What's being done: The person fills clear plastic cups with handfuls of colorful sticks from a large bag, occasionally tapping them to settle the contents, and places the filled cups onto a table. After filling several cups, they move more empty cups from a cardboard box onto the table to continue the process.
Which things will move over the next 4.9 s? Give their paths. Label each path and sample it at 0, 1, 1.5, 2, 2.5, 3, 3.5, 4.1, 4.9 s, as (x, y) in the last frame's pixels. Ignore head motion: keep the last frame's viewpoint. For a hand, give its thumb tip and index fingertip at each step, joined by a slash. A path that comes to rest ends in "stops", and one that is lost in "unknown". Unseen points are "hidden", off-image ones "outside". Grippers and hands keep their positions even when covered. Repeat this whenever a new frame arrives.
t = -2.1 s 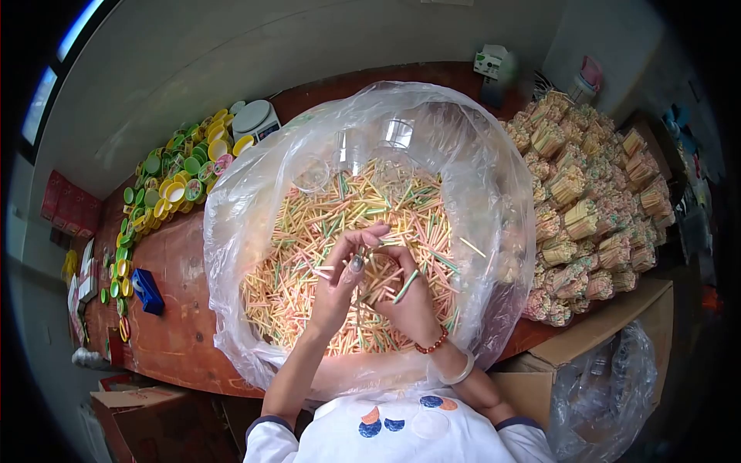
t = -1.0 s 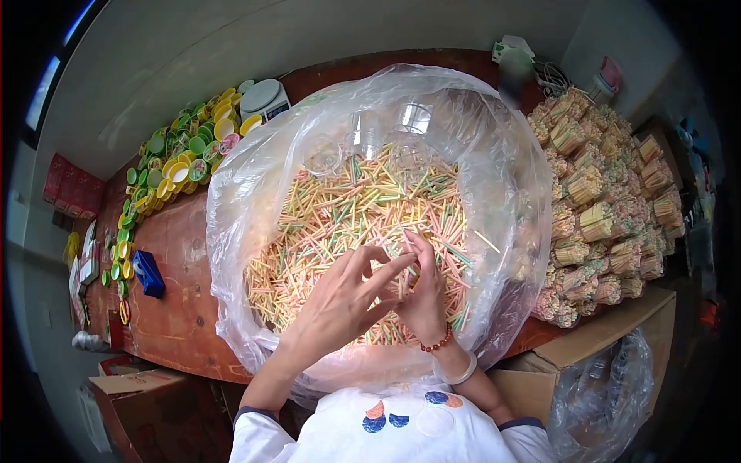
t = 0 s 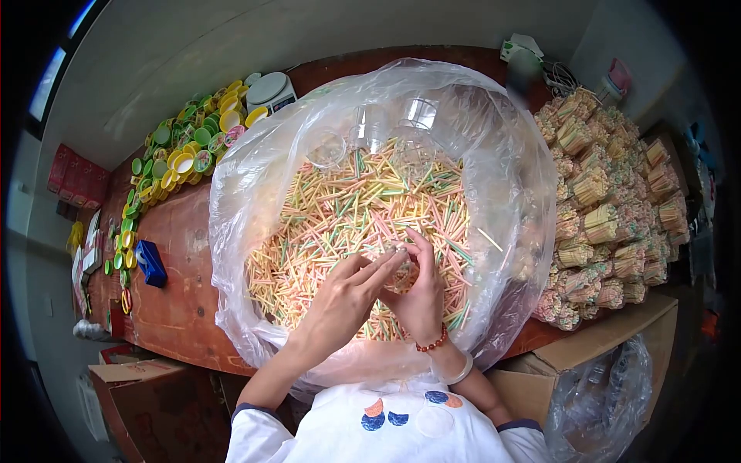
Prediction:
clear plastic cup: (397, 273) (397, 280) (398, 281) (394, 278) (395, 281) (391, 277) (397, 279) (402, 283) (405, 286)
left hand: (378, 291)/(405, 256) (370, 292)/(377, 277) (382, 303)/(396, 273) (373, 281)/(371, 268) (384, 294)/(388, 272) (354, 266)/(358, 250) (374, 264)/(382, 248) (379, 277)/(389, 265) (401, 287)/(405, 227)
right hand: (375, 287)/(411, 230) (377, 288)/(413, 235) (375, 290)/(409, 237) (374, 286)/(410, 236) (375, 287)/(408, 238) (370, 288)/(407, 237) (372, 291)/(415, 239) (373, 294)/(416, 241) (380, 297)/(426, 242)

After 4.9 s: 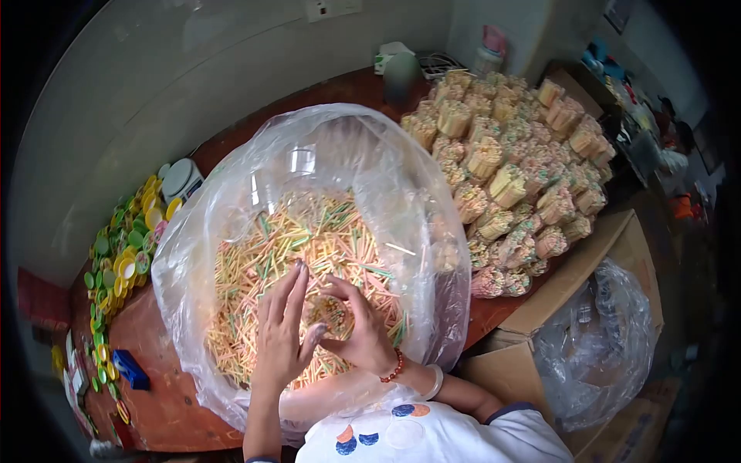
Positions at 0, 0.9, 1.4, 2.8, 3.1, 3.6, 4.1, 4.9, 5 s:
clear plastic cup: (330, 319) (553, 98) hidden hidden hidden hidden hidden hidden hidden
clear plastic cup: (235, 226) (235, 226) (237, 233) (464, 368) (471, 367) (481, 340) (356, 319) (351, 312) (361, 310)
handful of colorful sticks: hidden hidden hidden hidden hidden (346, 310) (300, 301) (345, 306) (354, 303)
left hand: (323, 321)/(303, 271) (237, 303)/(233, 281) (249, 244)/(230, 219) (377, 363)/(374, 322) (379, 338)/(381, 298) (358, 323)/(352, 294) (329, 304)/(313, 281) (292, 320)/(283, 273) (318, 353)/(301, 296)
right hand: (315, 336)/(331, 276) (536, 100)/(555, 89) (451, 106)/(454, 58) (458, 390)/(446, 356) (463, 392)/(454, 358) (466, 365)/(471, 308) (341, 334)/(343, 286) (341, 333)/(342, 292) (344, 326)/(344, 284)

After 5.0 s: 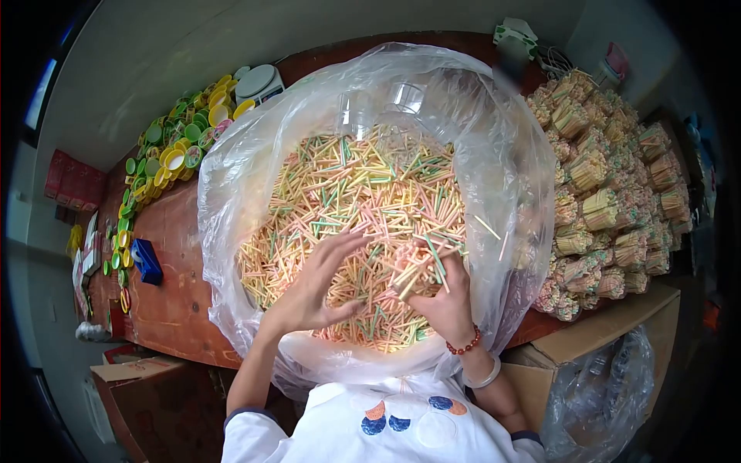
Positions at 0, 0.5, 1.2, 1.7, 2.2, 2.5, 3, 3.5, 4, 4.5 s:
clear plastic cup: (421, 275) (423, 274) (401, 281) (397, 282) (400, 285) (405, 289) (405, 282) (403, 284) (404, 285) (544, 239)
left hand: (360, 307)/(366, 240) (405, 304)/(418, 263) (399, 304)/(405, 250) (381, 284)/(387, 272) (372, 280)/(388, 259) (395, 298)/(418, 246) (368, 294)/(380, 278) (372, 298)/(377, 282) (369, 273)/(374, 259) (415, 317)/(429, 217)
right hand: (399, 286)/(417, 242) (399, 287)/(420, 239) (384, 285)/(408, 240) (372, 297)/(404, 246) (373, 304)/(406, 252) (374, 307)/(415, 253) (380, 294)/(419, 247) (378, 301)/(415, 251) (383, 302)/(422, 251) (515, 253)/(560, 202)

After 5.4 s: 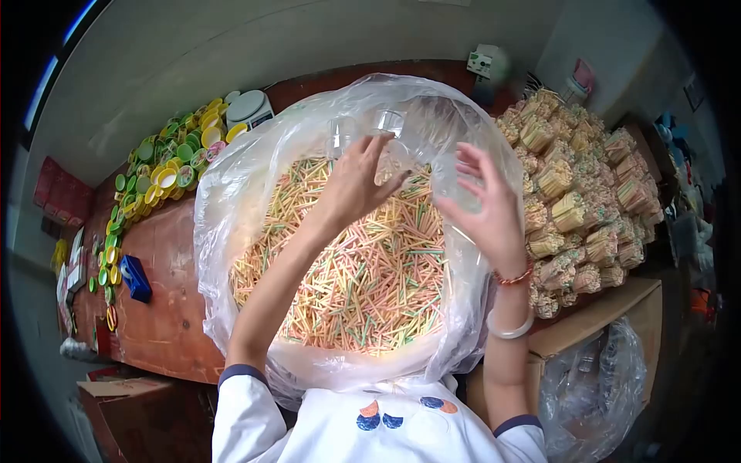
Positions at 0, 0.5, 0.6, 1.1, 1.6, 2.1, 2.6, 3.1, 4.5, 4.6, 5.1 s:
clear plastic cup: (391, 162) (441, 252) (448, 254) (461, 263) (415, 277) (392, 277) (385, 276) (422, 248) (388, 271) stops
handful of colorful sticks: hidden hidden hidden hidden (350, 246) (358, 245) (362, 242) (422, 234) hidden hidden hidden
handful of colorful sticks: hidden hidden hidden hidden hidden hidden hidden hidden (355, 237) (363, 248) (363, 251)
left hand: (403, 175)/(392, 131) (337, 317)/(376, 290) (339, 311)/(388, 305) (393, 313)/(409, 309) (344, 239)/(361, 228) (384, 261)/(368, 223) (381, 242)/(376, 217) (338, 306)/(358, 249) (387, 248)/(387, 221) (392, 257)/(385, 224) (380, 247)/(373, 216)
right hand: (433, 200)/(459, 146) (421, 271)/(456, 227) (431, 271)/(461, 229) (452, 272)/(476, 239) (398, 291)/(416, 249) (364, 287)/(387, 242) (362, 287)/(382, 251) (392, 258)/(409, 213) (362, 280)/(388, 241) (360, 284)/(386, 242) (366, 277)/(385, 235)

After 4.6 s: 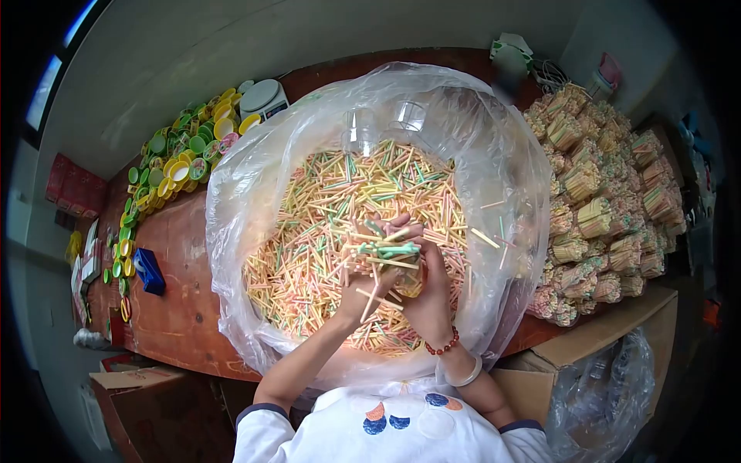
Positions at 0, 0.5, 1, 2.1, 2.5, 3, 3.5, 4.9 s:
clear plastic cup: (405, 275) (404, 274) (442, 247) (418, 272) (408, 270) (398, 266) (408, 279) (402, 289)
handful of colorful sticks: (380, 252) (379, 259) (443, 238) hidden hidden hidden hidden hidden
handful of colorful sticks: hidden hidden hidden (381, 260) (405, 264) hidden hidden hidden
left hand: (410, 264)/(404, 226) (397, 257)/(391, 220) (336, 310)/(362, 257) (404, 253)/(402, 242) (394, 266)/(418, 231) (378, 267)/(399, 222) (394, 296)/(404, 247) (367, 278)/(372, 265)
right hand: (375, 287)/(404, 244) (382, 281)/(403, 238) (412, 262)/(439, 215) (382, 287)/(422, 251) (379, 283)/(411, 245) (371, 283)/(402, 245) (380, 293)/(428, 242) (379, 301)/(419, 261)

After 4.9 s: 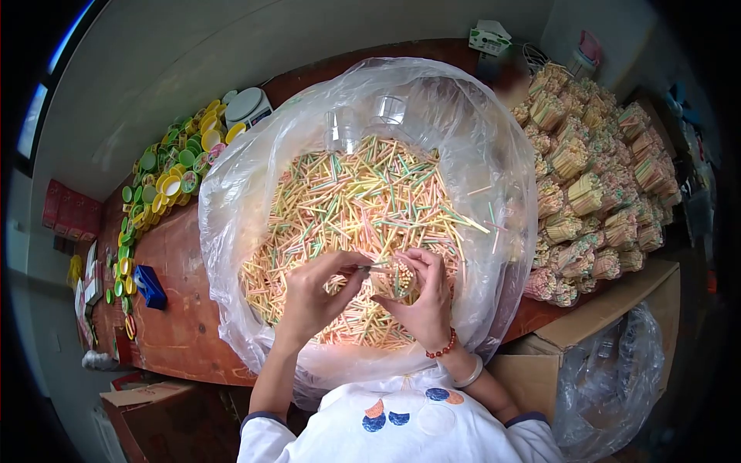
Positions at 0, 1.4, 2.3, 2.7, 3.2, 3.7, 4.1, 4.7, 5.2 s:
clear plastic cup: (395, 281) (407, 289) (646, 147) (636, 129) hidden hidden hidden hidden hidden
clear plastic cup: (342, 131) (342, 131) (342, 131) (342, 131) (352, 167) (495, 249) (495, 252) (410, 264) (402, 269)
handful of colorful sticks: hidden hidden hidden hidden hidden hidden hidden (350, 221) (387, 244)
left hand: (358, 273)/(361, 259) (382, 295)/(388, 282) (382, 284)/(377, 207) (321, 233)/(316, 189) (368, 184)/(345, 144) (414, 245)/(435, 205) (426, 215)/(442, 192) (372, 231)/(380, 202) (393, 260)/(403, 217)
right hand: (374, 295)/(409, 252) (386, 301)/(424, 258) (631, 132)/(655, 132) (629, 131)/(647, 124) (393, 198)/(382, 128) (465, 251)/(506, 226) (465, 256)/(506, 230) (390, 279)/(412, 233) (378, 283)/(401, 243)

